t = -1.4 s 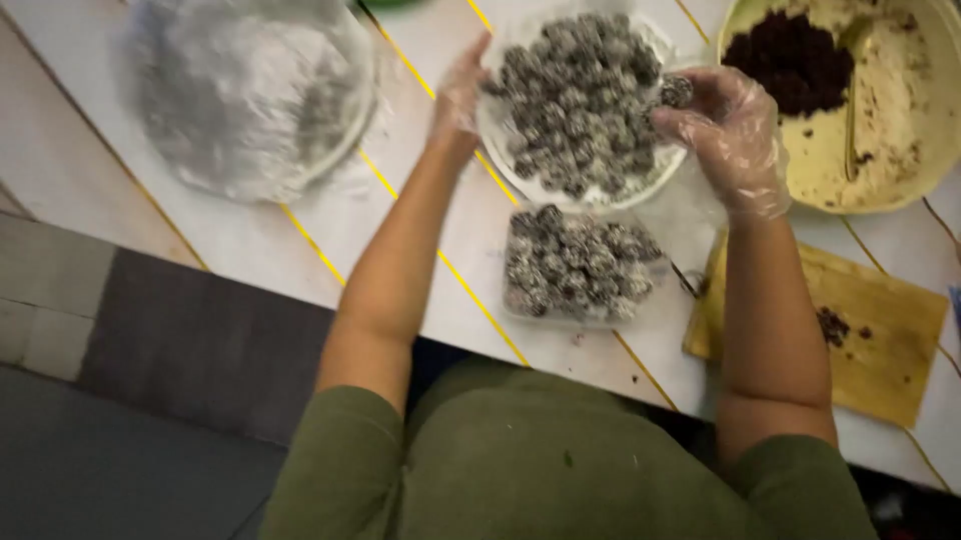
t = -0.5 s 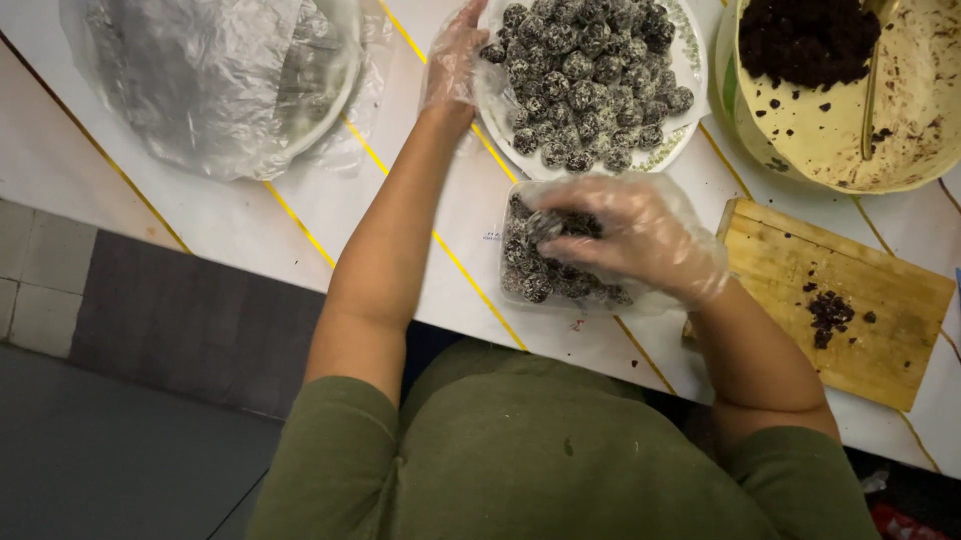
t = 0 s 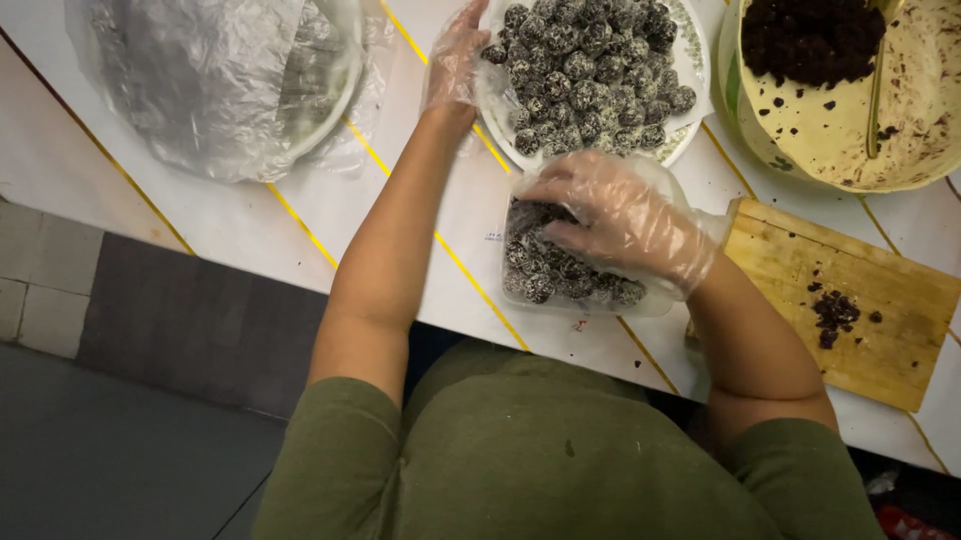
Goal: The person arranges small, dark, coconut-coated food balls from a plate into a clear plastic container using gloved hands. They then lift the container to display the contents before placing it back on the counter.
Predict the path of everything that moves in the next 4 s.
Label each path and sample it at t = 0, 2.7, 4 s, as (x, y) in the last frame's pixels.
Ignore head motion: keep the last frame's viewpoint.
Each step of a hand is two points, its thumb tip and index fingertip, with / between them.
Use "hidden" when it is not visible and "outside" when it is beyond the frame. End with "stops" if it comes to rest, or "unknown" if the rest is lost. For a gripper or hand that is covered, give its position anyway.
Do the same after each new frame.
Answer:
coconut-coated chocolate balls: hidden (664, 175) (626, 216)
right hand: (540, 217)/(523, 188) (637, 187)/(657, 148) (601, 230)/(590, 205)

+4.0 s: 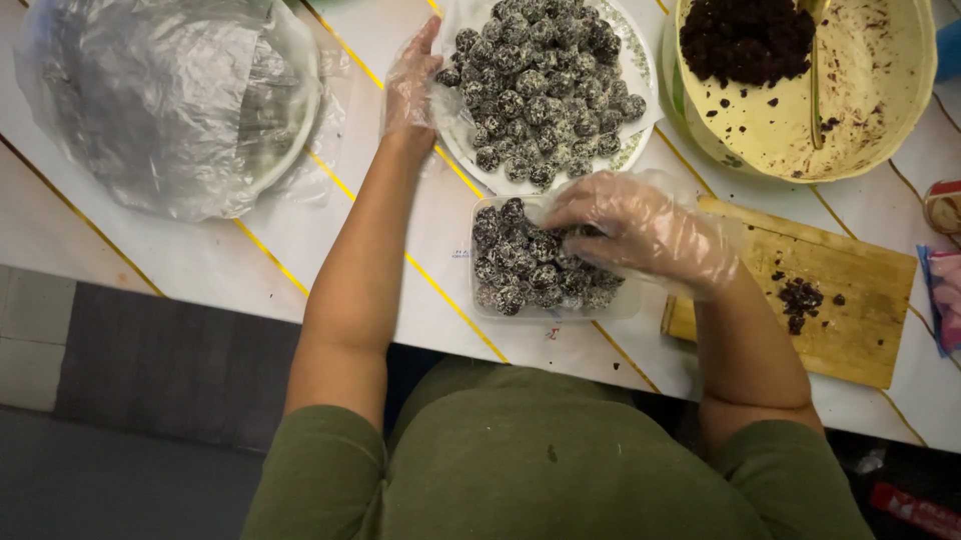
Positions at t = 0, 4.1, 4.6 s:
coconut-coated chocolate balls: hidden (590, 118) (651, 145)
right hand: (558, 245)/(543, 222) (632, 74)/(603, 72) (630, 161)/(618, 128)

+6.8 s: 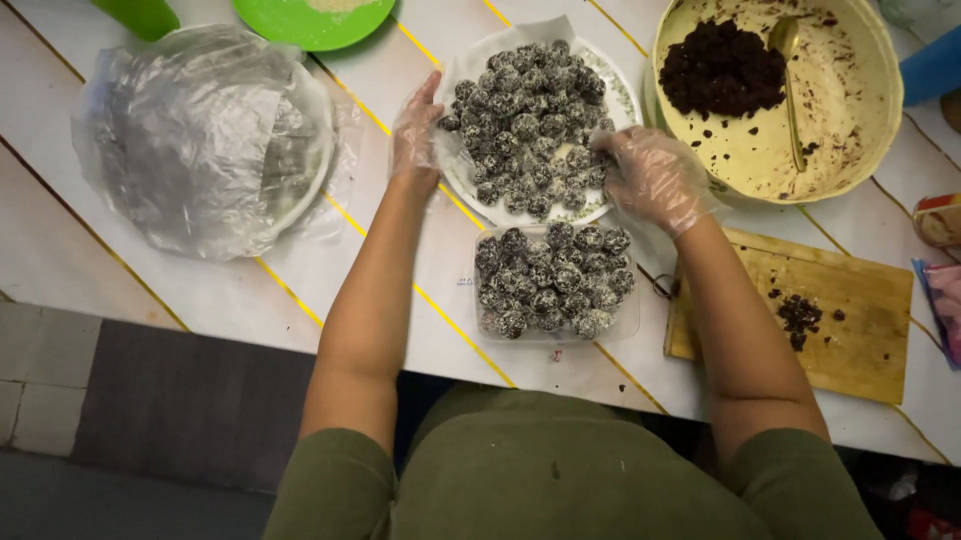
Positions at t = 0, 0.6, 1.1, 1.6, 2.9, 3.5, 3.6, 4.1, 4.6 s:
coconut-coated chocolate balls: (602, 156) (622, 154) (622, 154) (622, 154) (611, 139) (611, 135) (614, 137) (651, 194) (623, 282)
right hand: (603, 175)/(591, 151) outside outside (857, 69)/(879, 36) (606, 142)/(599, 133) (606, 139)/(599, 127) (607, 136)/(601, 129) (615, 192)/(614, 181) (656, 233)/(627, 249)

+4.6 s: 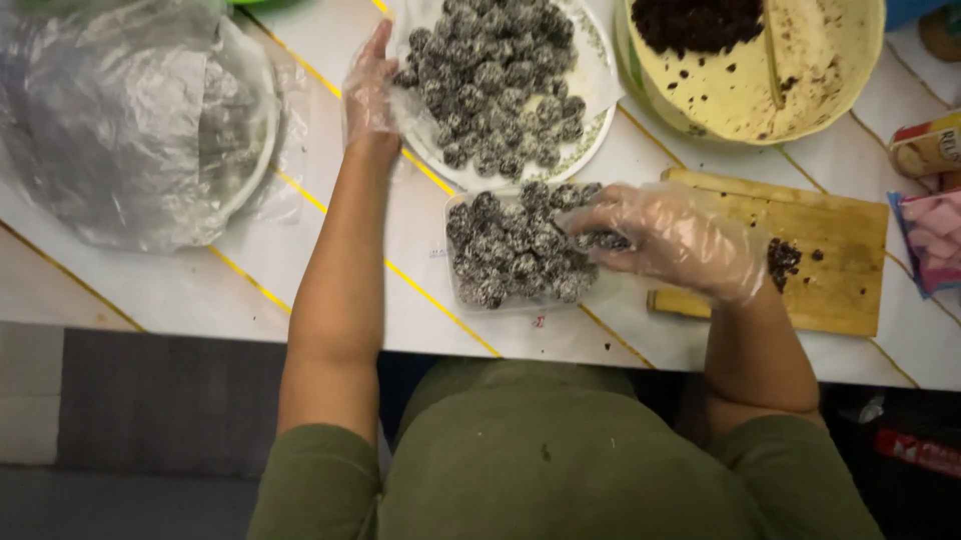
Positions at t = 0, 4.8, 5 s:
right hand: (634, 184)/(604, 204) (594, 51)/(551, 86) (599, 68)/(577, 90)

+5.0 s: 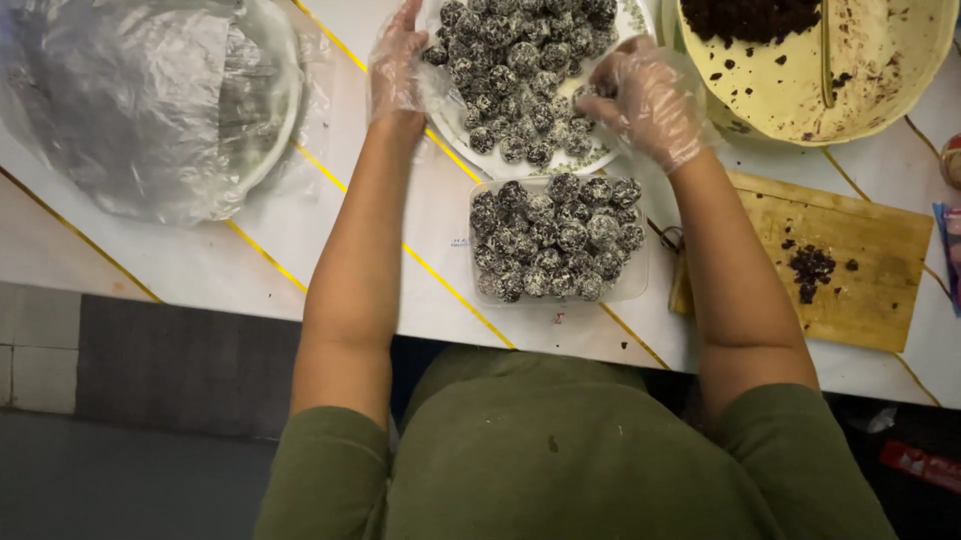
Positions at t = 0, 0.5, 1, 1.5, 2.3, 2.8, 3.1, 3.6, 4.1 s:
coconut-coated chocolate balls: (599, 91) (597, 99) (602, 106) (651, 149) (593, 220) hidden hidden hidden hidden
coconut-coated chocolate balls: hidden hidden hidden hidden hidden hidden hidden (586, 11) (605, 42)
left hand: (427, 44)/outside (421, 33)/outside (429, 35)/outside (426, 40)/outside (424, 39)/outside (443, 51)/(437, 16) (414, 43)/(406, 3) (413, 25)/outside (410, 8)/outside
right hand: (643, 53)/(618, 77) (590, 78)/(581, 88) (608, 115)/(580, 97) (636, 169)/(636, 140) (561, 226)/(557, 205) (601, 159)/(666, 138) outside (586, 46)/outside (602, 49)/(602, 40)

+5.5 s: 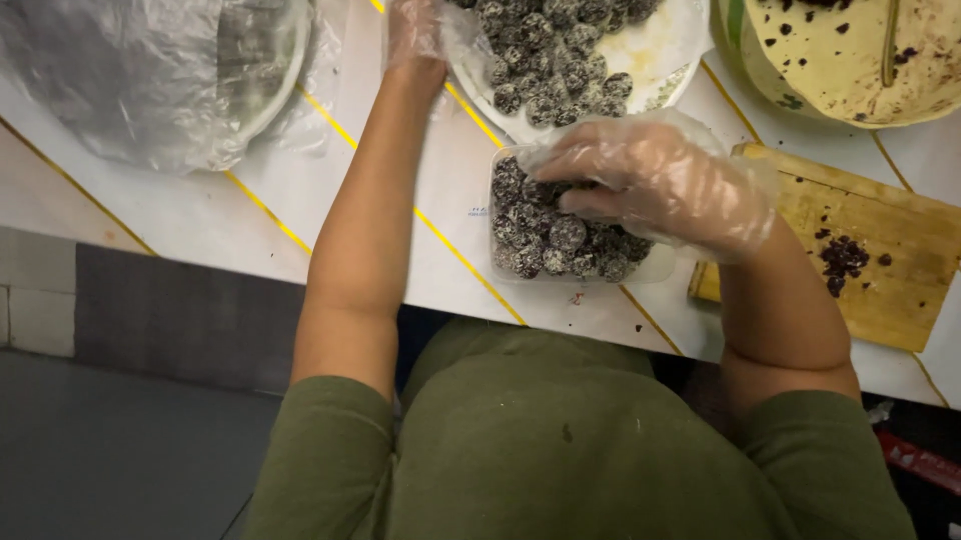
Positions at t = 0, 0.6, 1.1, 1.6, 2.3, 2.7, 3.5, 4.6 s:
coconut-coated chocolate balls: (557, 191) (517, 239) hidden hidden hidden hidden hidden hidden
coconut-coated chocolate ball: (617, 87) (617, 87) (617, 87) (638, 95) (640, 104) (674, 85) (668, 254) (660, 248)
coconut-coated chocolate ball: (608, 108) (608, 108) (608, 108) (608, 108) (608, 108) (608, 108) (608, 108) (687, 139)
left hand: outside outside/(424, 1) outside outside outside outside outside outside
right hand: (555, 203)/(532, 174) (540, 238)/(505, 210) (627, 70)/(632, 49) (608, 131)/(616, 93) (615, 124)/(617, 97) (652, 94)/(660, 71) (669, 259)/(673, 231) (664, 147)/(679, 116)

